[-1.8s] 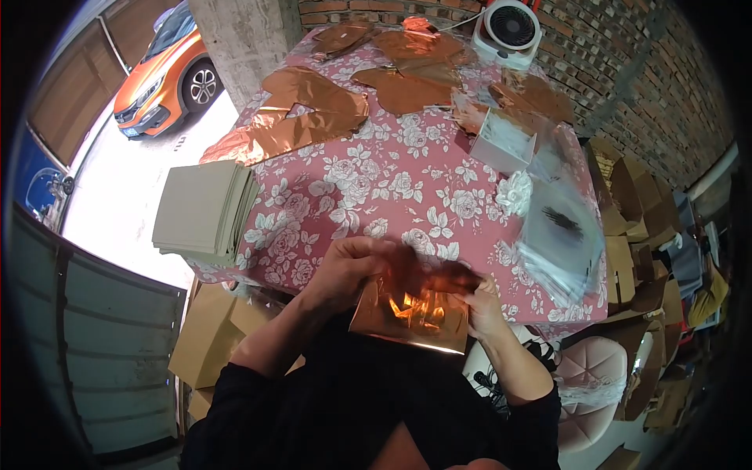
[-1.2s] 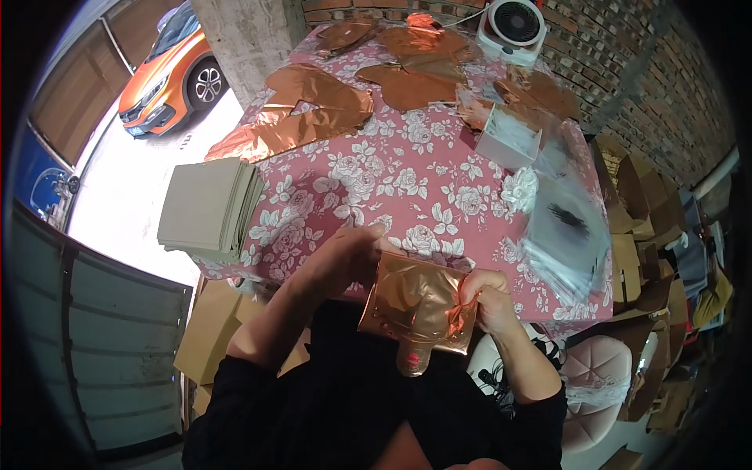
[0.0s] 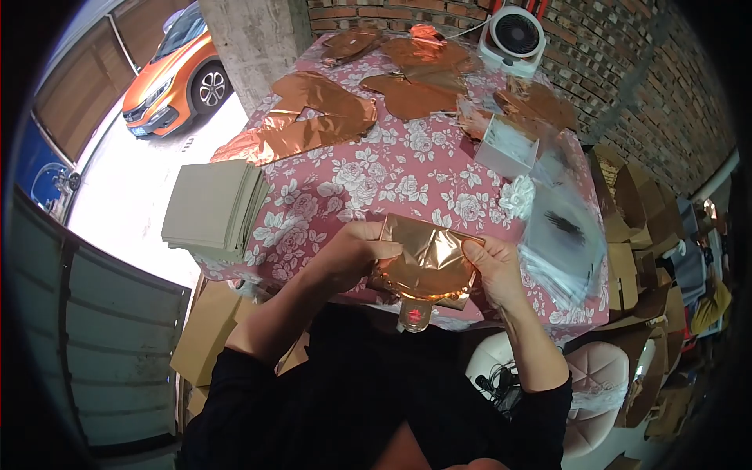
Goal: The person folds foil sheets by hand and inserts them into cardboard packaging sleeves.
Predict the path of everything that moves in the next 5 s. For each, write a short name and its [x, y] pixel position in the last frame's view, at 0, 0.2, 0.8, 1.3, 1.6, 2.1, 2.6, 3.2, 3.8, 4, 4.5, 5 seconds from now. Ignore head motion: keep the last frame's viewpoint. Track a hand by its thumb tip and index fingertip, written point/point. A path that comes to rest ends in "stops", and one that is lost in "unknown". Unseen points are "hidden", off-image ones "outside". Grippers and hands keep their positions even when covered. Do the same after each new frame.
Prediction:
copper foil balloon: [425, 261] [426, 256] [427, 245] [425, 234] [413, 213] [427, 220] [428, 222] [421, 232] [430, 243] [428, 243] [440, 228] [449, 221]
left hand: [398, 246]/[411, 246] [404, 241]/[416, 238] [404, 242]/[421, 233] [397, 236]/[411, 228] [389, 224]/[403, 217] [404, 227]/[416, 216] [413, 231]/[426, 223] [404, 230]/[416, 227] [391, 197]/[395, 213] [398, 195]/[400, 213] [414, 264]/[422, 262] [407, 242]/[422, 258]
right hand: [467, 241]/[458, 251] [473, 231]/[462, 240] [467, 222]/[457, 227] [456, 253]/[449, 240] [473, 251]/[487, 226] [445, 256]/[447, 248] [439, 259]/[436, 244] [434, 268]/[434, 244] [459, 242]/[454, 245] [455, 246]/[448, 247] [466, 232]/[468, 243] [473, 231]/[463, 230]

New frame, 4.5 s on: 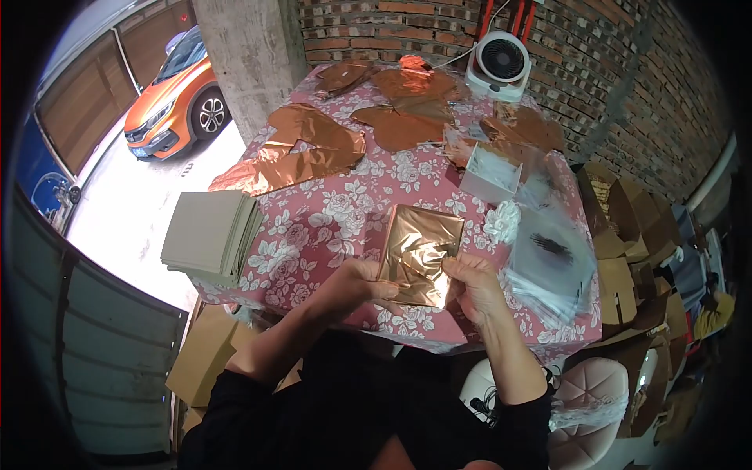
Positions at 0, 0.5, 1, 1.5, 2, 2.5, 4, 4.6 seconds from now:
copper foil balloon: [421, 255] [429, 248] [433, 255] [475, 293] [480, 292] [483, 291] [486, 298] [481, 301]
cardboard backing card: [202, 230] [202, 230] [202, 230] [202, 230] [222, 233] [212, 209] [404, 263] [393, 267]
left hand: [396, 289]/[405, 287] [389, 269]/[403, 284] [389, 285]/[391, 291] [194, 221]/[196, 213] [203, 194]/[212, 189] [190, 160]/[196, 156] [397, 298]/[416, 246] [506, 235]/[498, 228]
right hand: [447, 258]/[448, 269] [454, 257]/[444, 256] [456, 266]/[448, 261] [497, 293]/[495, 295] [502, 294]/[497, 291] [505, 295]/[498, 290] [508, 295]/[499, 291] [506, 302]/[495, 300]

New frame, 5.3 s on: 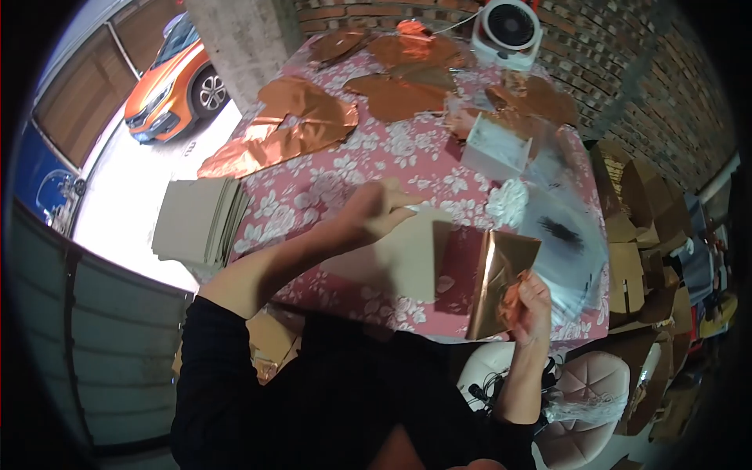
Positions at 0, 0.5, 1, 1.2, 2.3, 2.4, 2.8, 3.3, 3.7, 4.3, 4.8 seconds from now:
copper foil balloon: [501, 283] [448, 255] [389, 265] [395, 266] [394, 259] [385, 258] [391, 259] [383, 258] [389, 259] stops
small white ribbon coil: [412, 208] [376, 254] hidden hidden hidden hidden hidden hidden hidden hidden hidden
left hand: [410, 214]/[417, 205] [335, 269]/[341, 239] [321, 276]/[322, 256] [381, 294]/[380, 234] [384, 276]/[374, 218] [363, 250]/[349, 193] [384, 255]/[389, 220] [342, 280]/[340, 278] [363, 284]/[357, 283] [356, 268]/[346, 274] [378, 261]/[367, 235]
right hand: [525, 282]/[516, 273] [475, 238]/[473, 246] [395, 242]/[396, 245] [397, 235]/[395, 234] [399, 289]/[411, 232] [398, 289]/[412, 233] unknown

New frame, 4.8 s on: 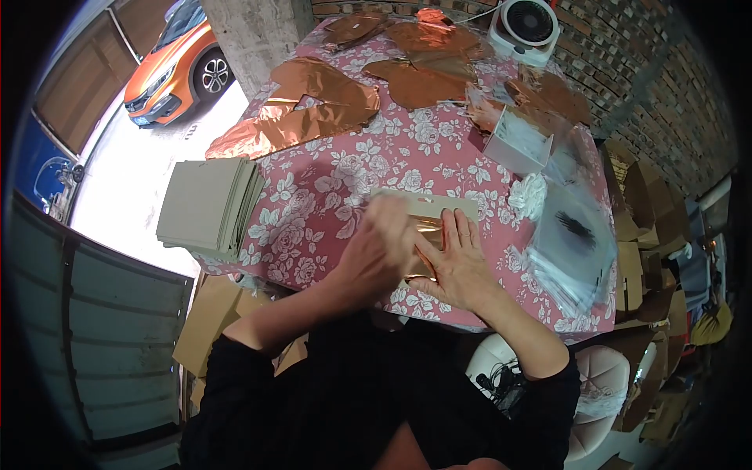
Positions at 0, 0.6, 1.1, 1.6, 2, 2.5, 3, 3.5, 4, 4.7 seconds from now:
copper foil balloon: [421, 248] [430, 247] [438, 252] [440, 257] [437, 256] [438, 258] [437, 273] [413, 268] [425, 270] [433, 269]
left hand: [407, 250]/[398, 223] [430, 279]/[431, 208] [429, 280]/[432, 213] [426, 293]/[444, 228] [430, 289]/[454, 239] [429, 292]/[454, 247] [425, 311]/[449, 250] [406, 272]/[411, 196] [433, 313]/[458, 248] [435, 310]/[467, 264]
right hand: [412, 283]/[416, 231] [438, 281]/[456, 220] [466, 347]/[450, 362] [473, 305]/[469, 279] [471, 300]/[466, 277] [485, 310]/[468, 302] [469, 325]/[482, 303] [422, 308]/[437, 246] [430, 303]/[446, 249] [474, 329]/[469, 299]

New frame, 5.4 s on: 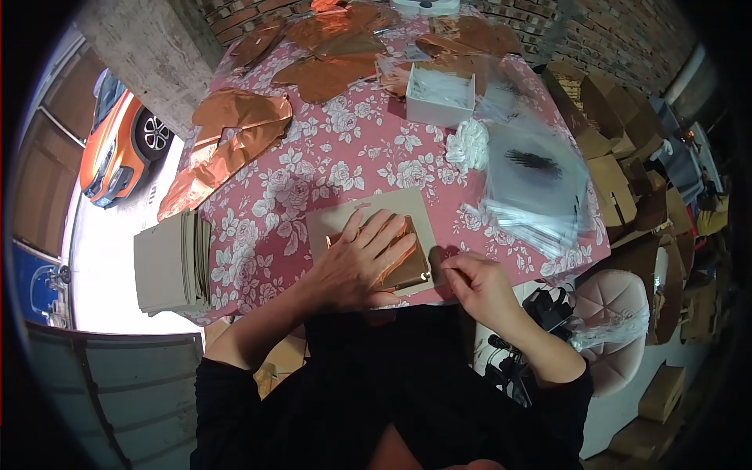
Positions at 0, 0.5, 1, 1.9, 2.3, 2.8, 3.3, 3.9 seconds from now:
right hand: [451, 271]/[444, 260] [453, 283]/[430, 260] [455, 284]/[424, 267] [452, 279]/[424, 273] [456, 276]/[425, 259] [450, 272]/[423, 270] [451, 279]/[425, 279] [424, 332]/[406, 277]

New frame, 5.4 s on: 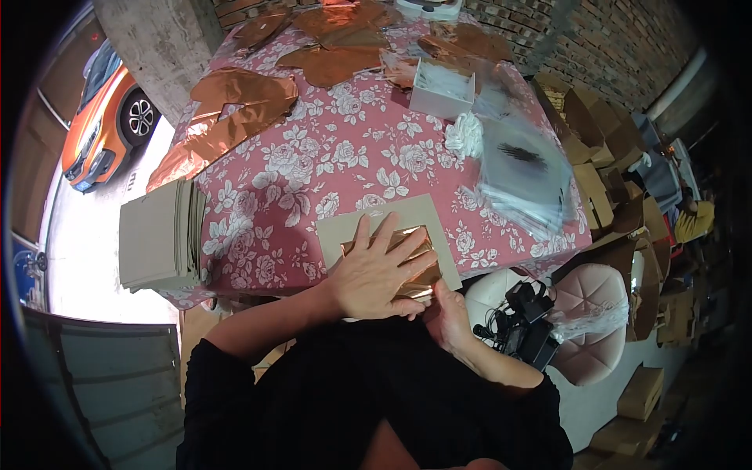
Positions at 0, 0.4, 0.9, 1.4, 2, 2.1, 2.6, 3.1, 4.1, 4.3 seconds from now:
copper foil balloon: [394, 266] [394, 267] [394, 266] [394, 266] [395, 268] [394, 269] [421, 265] [621, 248] [618, 235] [580, 218]
cardboard backing card: [387, 256] [388, 257] [389, 256] [390, 256] [390, 258] [390, 258] [418, 255] [628, 233] [622, 218] [581, 201]
clear plastic sleeve: hidden hidden hidden hidden hidden hidden [540, 174] [551, 173] [580, 164] [456, 154]
left hand: [420, 309]/[434, 253] [419, 308]/[432, 253] [418, 291]/[425, 240] [419, 289]/[427, 241] [425, 289]/[428, 238] [423, 292]/[428, 239] [413, 219]/[422, 183] [512, 175]/[514, 161] [522, 171]/[529, 155] [382, 166]/[374, 157]
right hand: [438, 284]/[420, 283] [439, 271]/[424, 263] [424, 277]/[413, 272] [428, 277]/[412, 277] [428, 277]/[414, 272] [426, 278]/[413, 273] [453, 276]/[442, 265] [628, 287]/[627, 274] [622, 267]/[622, 253] [594, 245]/[590, 232]

